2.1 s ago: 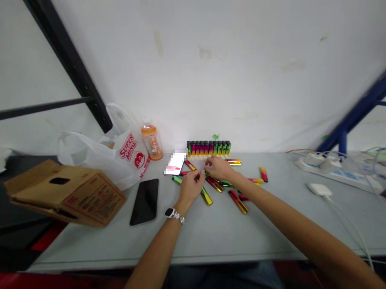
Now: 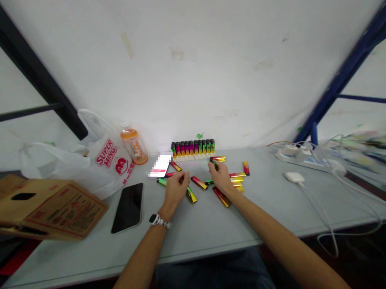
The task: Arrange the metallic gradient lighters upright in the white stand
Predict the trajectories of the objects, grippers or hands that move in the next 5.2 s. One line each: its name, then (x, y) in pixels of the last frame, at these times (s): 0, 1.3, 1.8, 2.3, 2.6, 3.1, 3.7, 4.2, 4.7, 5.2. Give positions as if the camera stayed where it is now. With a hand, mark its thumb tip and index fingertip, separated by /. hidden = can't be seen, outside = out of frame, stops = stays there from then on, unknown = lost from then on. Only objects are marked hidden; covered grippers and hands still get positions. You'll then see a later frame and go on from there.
green-gold gradient lighter: (215, 164) (177, 151) stops
green-gold gradient lighter: (191, 195) (191, 195) (191, 195) (191, 195) (193, 194) (199, 169) (209, 164) (211, 165) (211, 166) (210, 163)
green-gold gradient lighter: (163, 182) (163, 182) (174, 183) (184, 183) (189, 183) (185, 176) stops
red-gold gradient lighter: (176, 166) (176, 166) (176, 169) (178, 171) (188, 179) (189, 174) stops
red-gold gradient lighter: (170, 175) (170, 175) (172, 175) (174, 171) (175, 169) stops
left hand: (189, 172)/(187, 184) (186, 173)/(184, 185) (172, 168)/(173, 181) (167, 167)/(176, 178) (179, 165)/(185, 173) (167, 162)/(178, 168) (177, 162)/(186, 175) (180, 162)/(186, 175) (182, 164)/(187, 176) (179, 171)/(176, 177)
right hand: (209, 163)/(212, 171) (175, 150)/(176, 148) (175, 151)/(174, 150) (182, 171)/(186, 172) (189, 192)/(196, 188) (198, 160)/(200, 165) (201, 160)/(203, 170) (204, 163)/(206, 173) (204, 164)/(207, 172) (202, 163)/(202, 163)

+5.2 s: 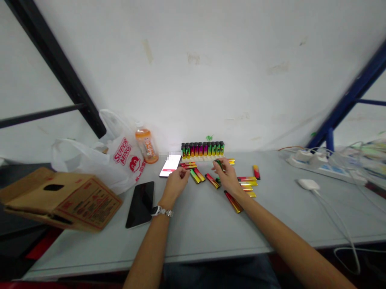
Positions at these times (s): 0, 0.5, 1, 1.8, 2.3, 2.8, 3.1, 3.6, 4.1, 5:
green-gold gradient lighter: (221, 165) (196, 149) (191, 151) stops
green-gold gradient lighter: (195, 176) (195, 176) (195, 176) (191, 174) (197, 169) (210, 170) (221, 170) (219, 171) (218, 172) (213, 161)
left hand: (190, 171)/(188, 177) (197, 178)/(191, 183) (197, 179)/(191, 183) (182, 174)/(185, 176) (184, 174)/(186, 176) (190, 173)/(189, 179) (193, 174)/(192, 181) (209, 177)/(207, 186) (210, 181)/(207, 188) (210, 182)/(206, 189)
right hand: (214, 164)/(214, 164) (194, 150)/(194, 148) (188, 149)/(188, 150) (190, 176)/(193, 173) (191, 171)/(196, 171) unknown

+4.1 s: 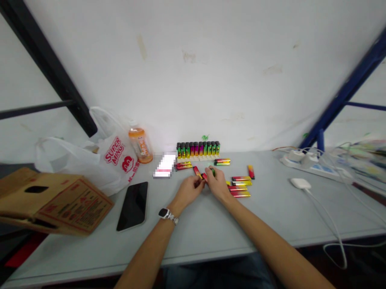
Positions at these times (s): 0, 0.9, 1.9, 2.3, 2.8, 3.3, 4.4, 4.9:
green-gold gradient lighter: (213, 172) (209, 161) (191, 150) stops
green-gold gradient lighter: (218, 181) (218, 181) (218, 181) (218, 181) (216, 178) (215, 164) (220, 168) (222, 167)
left hand: (205, 181)/(203, 188) (205, 182)/(201, 190) (204, 182)/(200, 190) (206, 181)/(200, 190) (206, 181)/(202, 189) (205, 164)/(202, 174) (211, 177)/(208, 185) (212, 178)/(207, 186)
right hand: (206, 169)/(209, 178) (203, 160)/(204, 163) (191, 149)/(189, 148) (195, 152)/(191, 146) (216, 181)/(218, 177) (211, 164)/(217, 165) (213, 166)/(215, 174) (215, 163)/(217, 173)

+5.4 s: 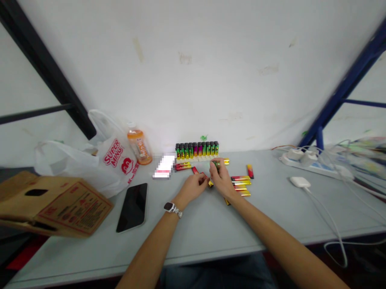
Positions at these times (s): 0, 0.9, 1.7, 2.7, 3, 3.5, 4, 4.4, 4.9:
green-gold gradient lighter: (208, 160) (194, 150) stops
green-gold gradient lighter: hidden hidden (218, 162) (211, 166) (215, 165) (214, 165) (213, 166) (212, 167) (210, 165)

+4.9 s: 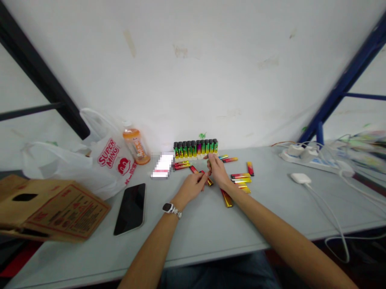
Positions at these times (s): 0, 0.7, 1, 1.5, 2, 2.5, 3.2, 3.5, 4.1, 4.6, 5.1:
green-gold gradient lighter: (209, 164) (198, 148) stops
blue-gold gradient lighter: (223, 157) (221, 158) (220, 158) (219, 159) (213, 162) (211, 161) (215, 165) (216, 165) (214, 165) (215, 166) (214, 154)
right hand: (211, 154)/(205, 160) (199, 147)/(198, 145) (199, 147)/(197, 147) (221, 159)/(216, 157) (212, 163)/(211, 161) (214, 149)/(208, 157) (215, 158)/(214, 168) (217, 153)/(212, 169) (215, 156)/(212, 170) (217, 155)/(212, 168) (208, 153)/(208, 155)

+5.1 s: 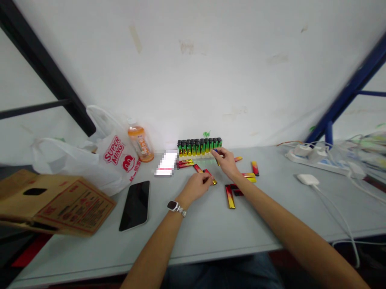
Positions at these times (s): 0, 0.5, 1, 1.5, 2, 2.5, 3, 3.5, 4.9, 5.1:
blue-gold gradient lighter: (218, 153) (206, 146) stops
red-gold gradient lighter: (211, 177) (211, 177) (211, 177) (212, 174) (218, 160) (223, 160) (223, 162) (224, 162) (212, 146) (212, 146)
right hand: (213, 151)/(212, 153) (208, 147)/(207, 144) (208, 149)/(206, 142) (212, 176)/(217, 177) (215, 159)/(214, 157) (220, 154)/(225, 168) (216, 159)/(220, 170) (217, 158)/(221, 170) (211, 147)/(210, 145) (211, 146)/(210, 145)

